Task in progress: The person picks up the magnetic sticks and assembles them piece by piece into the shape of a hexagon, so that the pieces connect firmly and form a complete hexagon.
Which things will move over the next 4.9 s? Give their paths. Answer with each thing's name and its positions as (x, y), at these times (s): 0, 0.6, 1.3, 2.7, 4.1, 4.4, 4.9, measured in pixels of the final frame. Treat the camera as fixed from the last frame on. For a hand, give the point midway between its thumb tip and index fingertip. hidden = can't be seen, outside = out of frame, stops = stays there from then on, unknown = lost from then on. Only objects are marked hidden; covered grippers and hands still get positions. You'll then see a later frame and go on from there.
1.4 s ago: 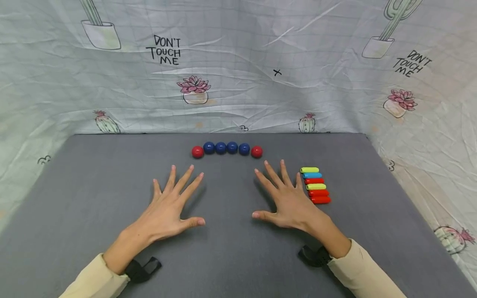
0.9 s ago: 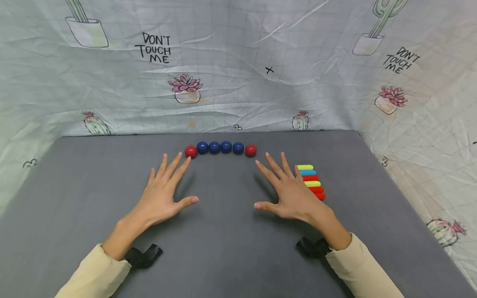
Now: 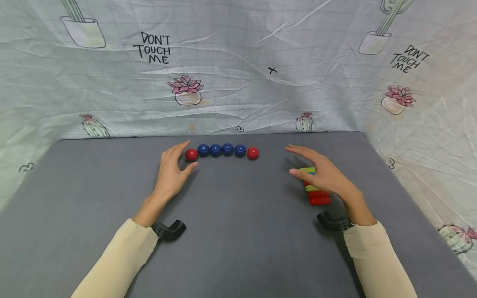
red magnetic ball: (192, 155) (192, 155) (191, 156) (205, 184) (217, 203) (216, 206) (211, 213)
yellow magnetic stick: (308, 170) (308, 170) (307, 169) (250, 183) (233, 203) (232, 204) (227, 209)
left hand: (189, 152) (191, 152) (192, 156) (208, 185) (220, 205) (221, 205) (226, 209)
right hand: (288, 161) (311, 164) (311, 167) (255, 179) (236, 199) (235, 200) (233, 202)

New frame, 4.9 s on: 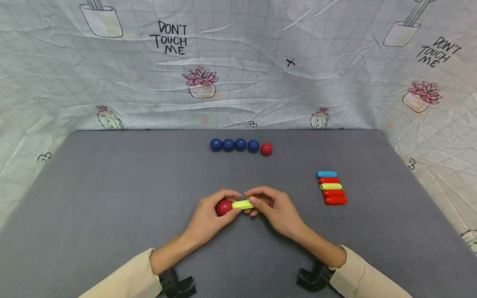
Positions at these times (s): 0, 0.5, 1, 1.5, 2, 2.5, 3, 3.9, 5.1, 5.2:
red magnetic ball: (266, 149) (266, 149) (266, 149) (267, 149) (266, 150) (274, 155) (269, 177) (257, 193) stops
right hand: (247, 198) (260, 170) (269, 148) (262, 148) (263, 149) (269, 156) (265, 179) (252, 195) stops

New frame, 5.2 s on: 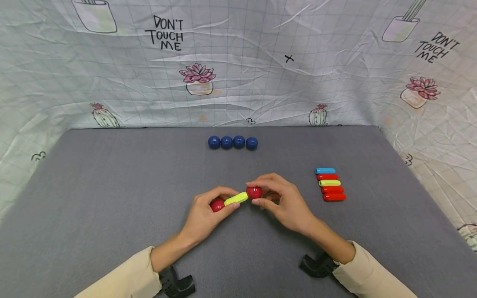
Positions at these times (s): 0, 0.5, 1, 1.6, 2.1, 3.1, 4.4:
red magnetic ball: (218, 205) (218, 207) (223, 230) (226, 225) (227, 232) stops
yellow magnetic stick: (236, 199) (236, 200) (234, 208) (229, 204) (228, 211) stops
red magnetic ball: (254, 193) (254, 193) (244, 194) (229, 184) (229, 188) stops
light blue magnetic stick: (325, 171) (325, 171) (325, 171) (325, 171) (324, 170) (323, 162) (262, 174)
left hand: (236, 202) (237, 202) (238, 200) (230, 189) stops
right hand: (249, 194) (248, 194) (244, 196) (298, 165) (326, 167) (327, 161) (265, 173)

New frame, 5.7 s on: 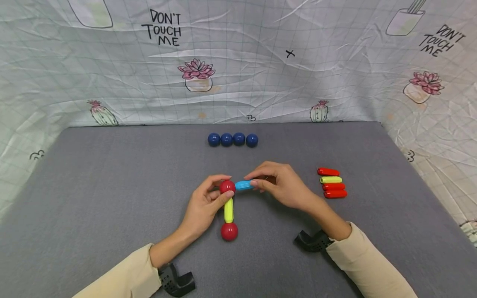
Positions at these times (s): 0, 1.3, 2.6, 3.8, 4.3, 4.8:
red magnetic ball: (230, 232) (241, 235) (243, 235) (243, 238) stops
yellow magnetic stick: (229, 210) (230, 216) (230, 217) stops
red magnetic ball: (227, 188) (215, 196) (214, 197) stops
light blue magnetic stick: (244, 185) (232, 185) (230, 184) (233, 187) stops
dark blue magnetic ball: (252, 141) (252, 141) (252, 140) (255, 153) (255, 168) (253, 175)
right hand: (247, 183) (234, 172) (248, 137) (254, 151) (254, 167) (251, 173)

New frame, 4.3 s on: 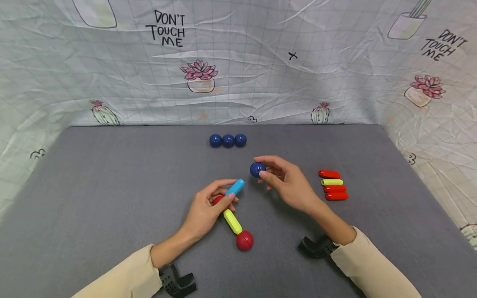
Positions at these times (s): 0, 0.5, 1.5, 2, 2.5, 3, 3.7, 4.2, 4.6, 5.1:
red magnetic ball: (244, 241) (245, 241) (242, 242) (242, 245) (251, 249) (261, 244) (260, 245) stops
yellow magnetic stick: (233, 222) (233, 222) (231, 223) (230, 225) (237, 232) (243, 232) (240, 236) stops
red magnetic ball: (218, 200) (218, 201) (219, 200) (217, 203) (224, 219) (225, 222) (220, 226) stops
light blue magnetic stick: (236, 188) (235, 188) (238, 191) (236, 192) (237, 197) (233, 200) (226, 207) stops
dark blue magnetic ball: (258, 170) (255, 177) (252, 179) (250, 180) (246, 182) (240, 182) (232, 184) stops
right hand: (256, 168) (253, 175) (250, 177) (250, 178) (247, 180) (245, 182) (262, 169) (308, 162) (328, 166) (329, 171)

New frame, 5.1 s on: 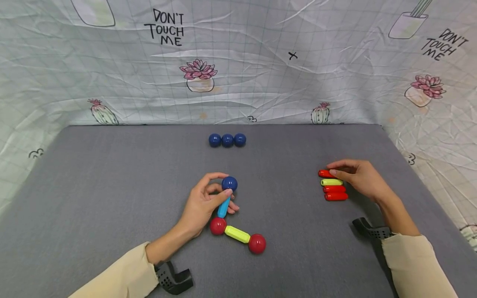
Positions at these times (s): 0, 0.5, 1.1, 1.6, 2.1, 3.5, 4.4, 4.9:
red magnetic ball: (256, 243) (257, 244) (257, 244) (257, 244) (257, 243) (257, 239) (256, 235) (256, 232)
light blue magnetic stick: (224, 207) (225, 207) (224, 208) (224, 207) (223, 206) (220, 206) (213, 211) (212, 214)
dark blue magnetic ball: (230, 184) (230, 184) (230, 184) (230, 184) (229, 184) (222, 182) (211, 187) (207, 190)
red magnetic stick: (328, 174) (326, 173) (324, 165) (300, 167) (270, 170) (239, 179) (229, 178) (222, 177)
right hand: (328, 171) (327, 170) (325, 163) (302, 164) (270, 167) (237, 175) (231, 175) (227, 172)

